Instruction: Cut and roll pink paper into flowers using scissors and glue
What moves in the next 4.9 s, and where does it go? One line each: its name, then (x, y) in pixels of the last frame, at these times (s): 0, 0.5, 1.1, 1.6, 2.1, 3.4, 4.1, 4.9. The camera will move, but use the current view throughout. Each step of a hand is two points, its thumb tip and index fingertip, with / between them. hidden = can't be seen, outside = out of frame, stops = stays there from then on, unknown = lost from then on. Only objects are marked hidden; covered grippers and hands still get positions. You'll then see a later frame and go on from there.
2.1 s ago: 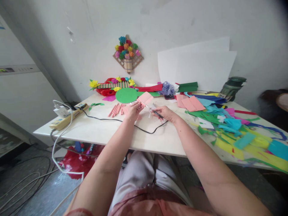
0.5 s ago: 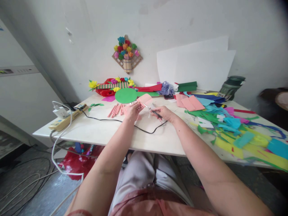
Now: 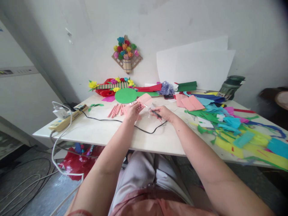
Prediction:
pink paper sheet: (144, 99) (144, 100) (142, 101) (141, 101) (140, 103) (141, 105) (142, 106) (142, 107)
right hand: (149, 114)/(148, 113) (149, 114)/(148, 113) (148, 112)/(148, 113) (144, 110)/(148, 113) stops

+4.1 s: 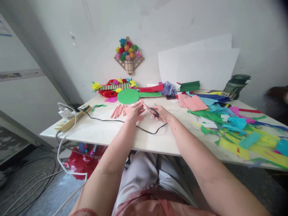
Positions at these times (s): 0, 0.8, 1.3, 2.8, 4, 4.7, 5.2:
black-handled scissors: (151, 110) (150, 109) (151, 109) (153, 106) (154, 104) stops
pink paper sheet: (144, 106) (145, 107) (145, 109) (147, 113) stops
rolled pink paper tube: (142, 104) (142, 104) (143, 103) (142, 106) (144, 106) (147, 108) (150, 105)
left hand: (143, 104)/(142, 103) (143, 103)/(142, 102) (144, 104)/(143, 102) (143, 104)/(142, 103) (144, 103)/(142, 104) (148, 104)/(146, 107) (152, 106)/(150, 105)
right hand: (148, 109)/(148, 112) (147, 110)/(146, 111) (148, 110)/(148, 111) (151, 107)/(152, 110) (149, 109)/(153, 105) stops

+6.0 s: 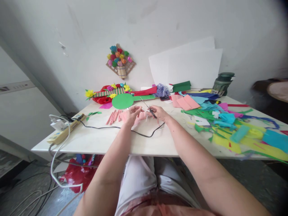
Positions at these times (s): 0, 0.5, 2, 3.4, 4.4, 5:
black-handled scissors: (150, 109) (148, 111) (147, 112) (160, 103) (151, 105) (153, 104)
rolled pink paper tube: (140, 109) (139, 108) (139, 110) (133, 108) (144, 109) (147, 109)
left hand: (142, 108)/(142, 109) (141, 109)/(141, 108) (142, 111)/(141, 110) (137, 110)/(133, 107) (147, 114)/(146, 107) (149, 112)/(148, 106)
right hand: (147, 114)/(147, 111) (147, 117)/(148, 112) (147, 118)/(148, 115) (157, 105)/(160, 105) (148, 110)/(149, 105) (151, 107)/(151, 103)

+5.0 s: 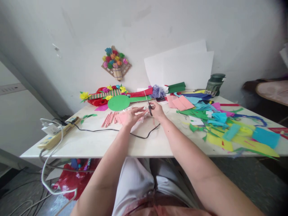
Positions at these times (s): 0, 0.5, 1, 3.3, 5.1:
black-handled scissors: (149, 106) (168, 101) (166, 103) (167, 109) (169, 110)
pink paper sheet: (136, 118) (136, 118) (136, 118) (135, 112) (140, 113)
rolled pink paper tube: (143, 110) (126, 110) (116, 116) hidden hidden
left hand: (145, 113)/(144, 107) (128, 110)/(127, 109) (123, 115)/(121, 111) (135, 110)/(134, 113) (139, 112)/(138, 115)
right hand: (147, 108)/(147, 104) (166, 104)/(167, 102) (164, 107)/(165, 105) (168, 111)/(169, 109) (143, 111)/(144, 114)

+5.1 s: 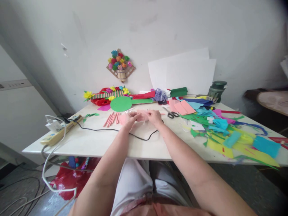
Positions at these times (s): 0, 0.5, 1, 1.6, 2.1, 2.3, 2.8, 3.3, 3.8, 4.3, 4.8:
left hand: (141, 114)/(140, 116) (126, 113)/(124, 115) (123, 118)/(121, 118) (125, 117)/(125, 117) unknown
right hand: (145, 113)/(146, 116) (148, 111)/(151, 116) (149, 111)/(151, 116) (149, 111)/(151, 116) (150, 110)/(153, 115) (151, 109)/(154, 115) (151, 110)/(153, 115) (151, 110)/(153, 116) (150, 110)/(153, 116) (151, 110)/(153, 116) (149, 112)/(151, 117)

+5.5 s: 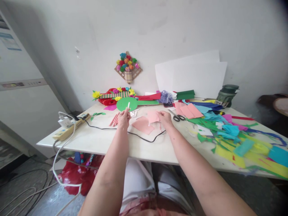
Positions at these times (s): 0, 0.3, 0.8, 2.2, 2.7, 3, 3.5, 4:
thin white stick: (128, 106) (130, 108) (145, 110) (149, 116) (149, 116) (149, 116) (149, 116) hidden
left hand: (129, 107)/(130, 110) (130, 109)/(129, 110) (142, 110)/(142, 113) (149, 118)/(148, 115) stops
right hand: (157, 113)/(159, 117) (158, 113)/(159, 116) (156, 114)/(157, 117) (152, 115)/(153, 116) stops

